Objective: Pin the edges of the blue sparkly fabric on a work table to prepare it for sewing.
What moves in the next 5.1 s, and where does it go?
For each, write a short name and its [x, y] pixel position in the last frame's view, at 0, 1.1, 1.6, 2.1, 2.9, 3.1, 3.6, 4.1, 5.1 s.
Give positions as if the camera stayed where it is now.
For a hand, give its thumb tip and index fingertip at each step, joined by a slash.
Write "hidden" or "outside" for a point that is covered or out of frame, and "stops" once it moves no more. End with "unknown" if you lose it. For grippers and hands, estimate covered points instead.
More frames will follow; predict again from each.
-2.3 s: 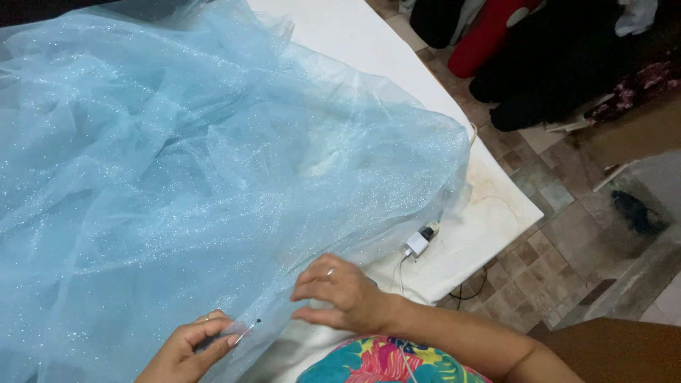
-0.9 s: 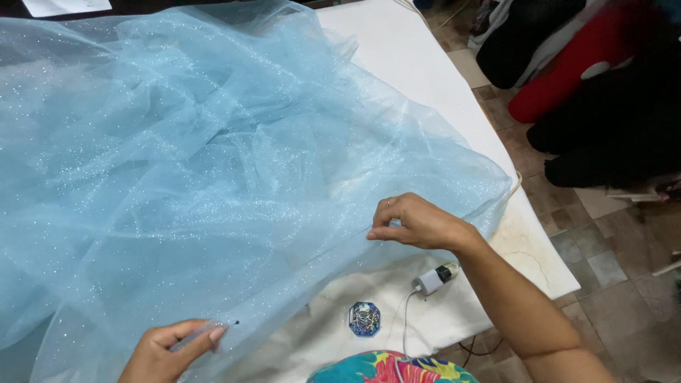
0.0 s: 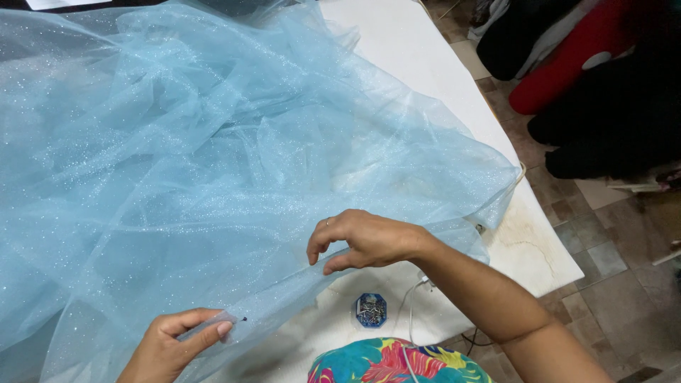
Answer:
blue sparkly tulle fabric: [213, 181] [217, 175] [217, 175] [229, 175] [236, 177] [240, 175] [259, 157] [304, 149] [309, 165]
left hand: [228, 324]/[238, 330] [226, 325]/[237, 323] [223, 325]/[236, 325] [238, 333]/[251, 337] [331, 303]/[294, 306] [342, 297]/[311, 303] [348, 285]/[344, 293] [328, 277]/[329, 278] [326, 260]/[326, 266]
right hand: [326, 276]/[314, 265] [332, 257]/[338, 251] [337, 257]/[323, 246] [355, 275]/[338, 265] [356, 276]/[339, 263] [356, 276]/[339, 262] [361, 267]/[344, 253] [465, 275]/[482, 240] [467, 225]/[466, 216]

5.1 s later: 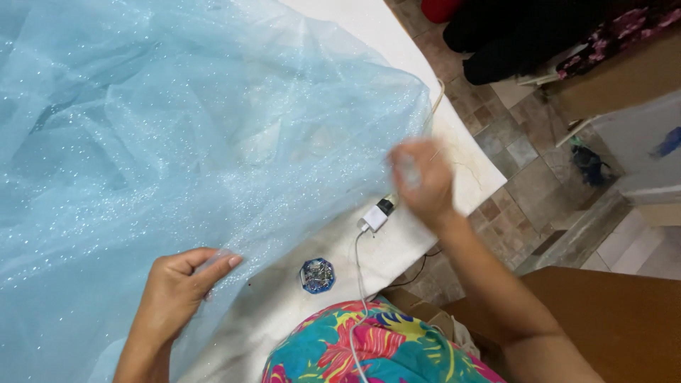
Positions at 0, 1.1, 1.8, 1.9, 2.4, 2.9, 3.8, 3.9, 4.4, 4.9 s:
blue sparkly tulle fabric: [176, 149] [79, 175] [37, 195] [40, 194] [47, 187] [48, 185] [31, 188] stops
straight sewing pin: hidden hidden [254, 273] [251, 273] [253, 259] [253, 259] [240, 261] [239, 262] [238, 263] [229, 273]
left hand: [237, 259]/[241, 264] [243, 261]/[235, 280] [251, 273]/[253, 282] [251, 275]/[257, 281] [254, 273]/[254, 282] [251, 273]/[253, 281] [233, 271]/[247, 274] [231, 271]/[248, 274] [225, 280]/[227, 291] [225, 281]/[227, 278]
right hand: [391, 173]/[388, 164] [320, 276]/[319, 275] [259, 273]/[253, 264] [259, 274]/[252, 271] [268, 254]/[255, 253] [279, 254]/[254, 253] [257, 255]/[241, 254] [256, 256]/[240, 255] [258, 257]/[241, 257] [248, 267]/[234, 267]

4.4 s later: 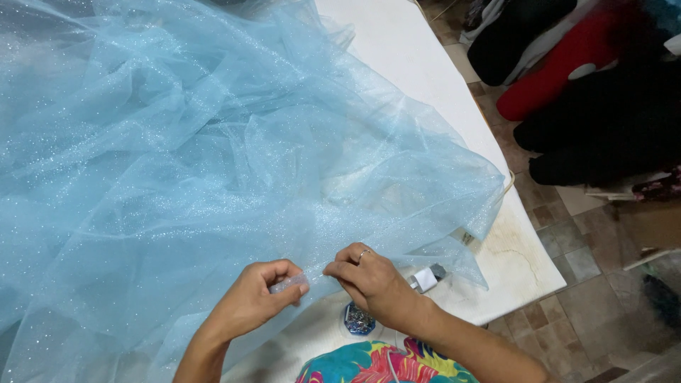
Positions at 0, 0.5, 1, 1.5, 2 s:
blue sparkly tulle fabric: [208, 176] [207, 174] [214, 174] [255, 155] [278, 153]
left hand: [306, 285]/[305, 295] [305, 286]/[306, 284] [303, 284]/[312, 292] [313, 308]/[323, 283] [324, 335]/[301, 292]
right hand: [338, 274]/[325, 269] [329, 279]/[319, 276] [330, 278]/[322, 273] [333, 282]/[327, 279] [423, 301]/[460, 262]

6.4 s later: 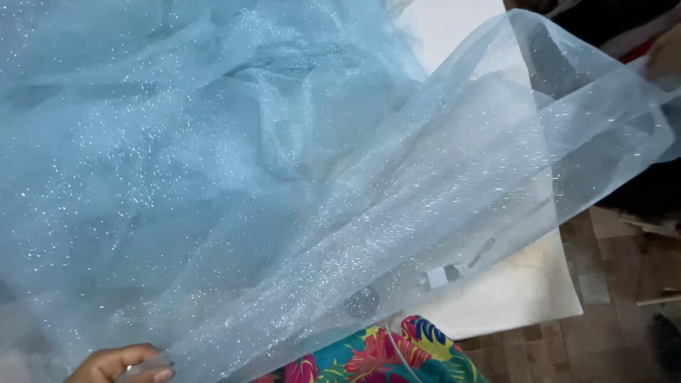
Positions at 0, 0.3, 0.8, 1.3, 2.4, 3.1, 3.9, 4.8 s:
blue sparkly tulle fabric: [250, 170] [227, 166] [250, 173] [262, 179] [209, 185] [205, 192] [208, 189] [217, 183]
right hand: [615, 51]/[619, 51] [553, 73]/[555, 69] [394, 267]/[387, 262] [358, 303]/[360, 292] [367, 306]/[365, 303] [366, 303]/[362, 299] [276, 278]/[273, 271] [283, 271]/[286, 259]

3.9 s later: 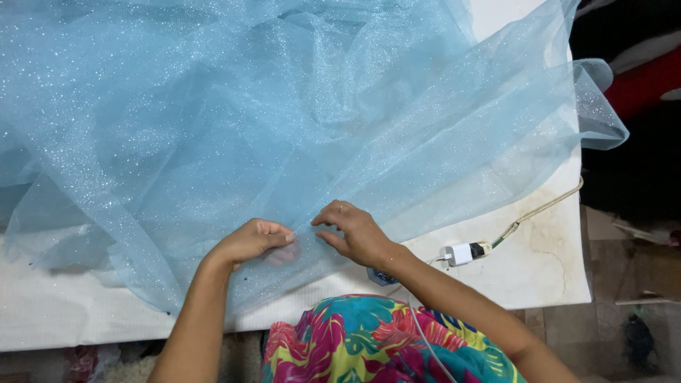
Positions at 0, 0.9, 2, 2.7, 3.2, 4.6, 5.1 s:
blue sparkly tulle fabric: [255, 133] [263, 129] [264, 121] [263, 117] stops
left hand: [293, 240]/[299, 242] [298, 231]/[306, 234] [274, 261]/[280, 256] [317, 237]/[321, 233] [322, 233]/[324, 232] stops
right hand: [319, 231]/[316, 224] [321, 226]/[325, 215] [337, 223]/[341, 216] [343, 211]/[346, 207] [353, 220]/[347, 208] [337, 223]/[337, 220] [335, 223]/[335, 221]

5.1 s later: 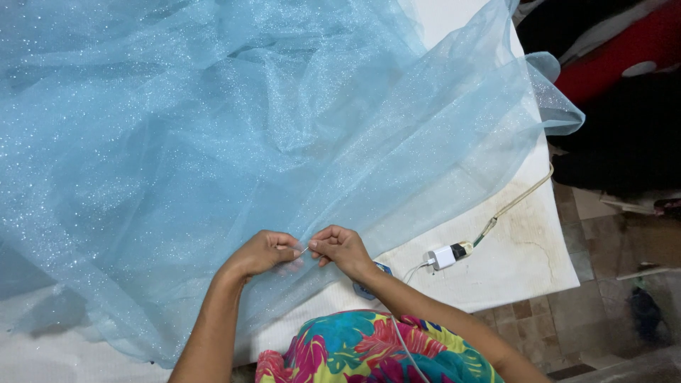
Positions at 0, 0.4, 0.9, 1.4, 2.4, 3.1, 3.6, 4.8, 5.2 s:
blue sparkly tulle fabric: [229, 149] [229, 148] [229, 147] [230, 145] [266, 146] [274, 135] [287, 128] [302, 112] [300, 112]
left hand: [297, 256]/[304, 252] [295, 256]/[301, 251] [293, 261]/[301, 258] [293, 261]/[302, 257] [284, 263]/[294, 256] [327, 237]/[329, 228] [345, 210]/[345, 208] [362, 197]/[361, 196] [360, 197]/[358, 196]
right hand: [311, 243]/[312, 241] [309, 247]/[311, 242] [308, 246]/[308, 242] [310, 245]/[309, 241] [379, 258]/[376, 253] [381, 282]/[384, 283] [398, 261]/[396, 263] [380, 181]/[378, 179] [375, 183]/[375, 180]

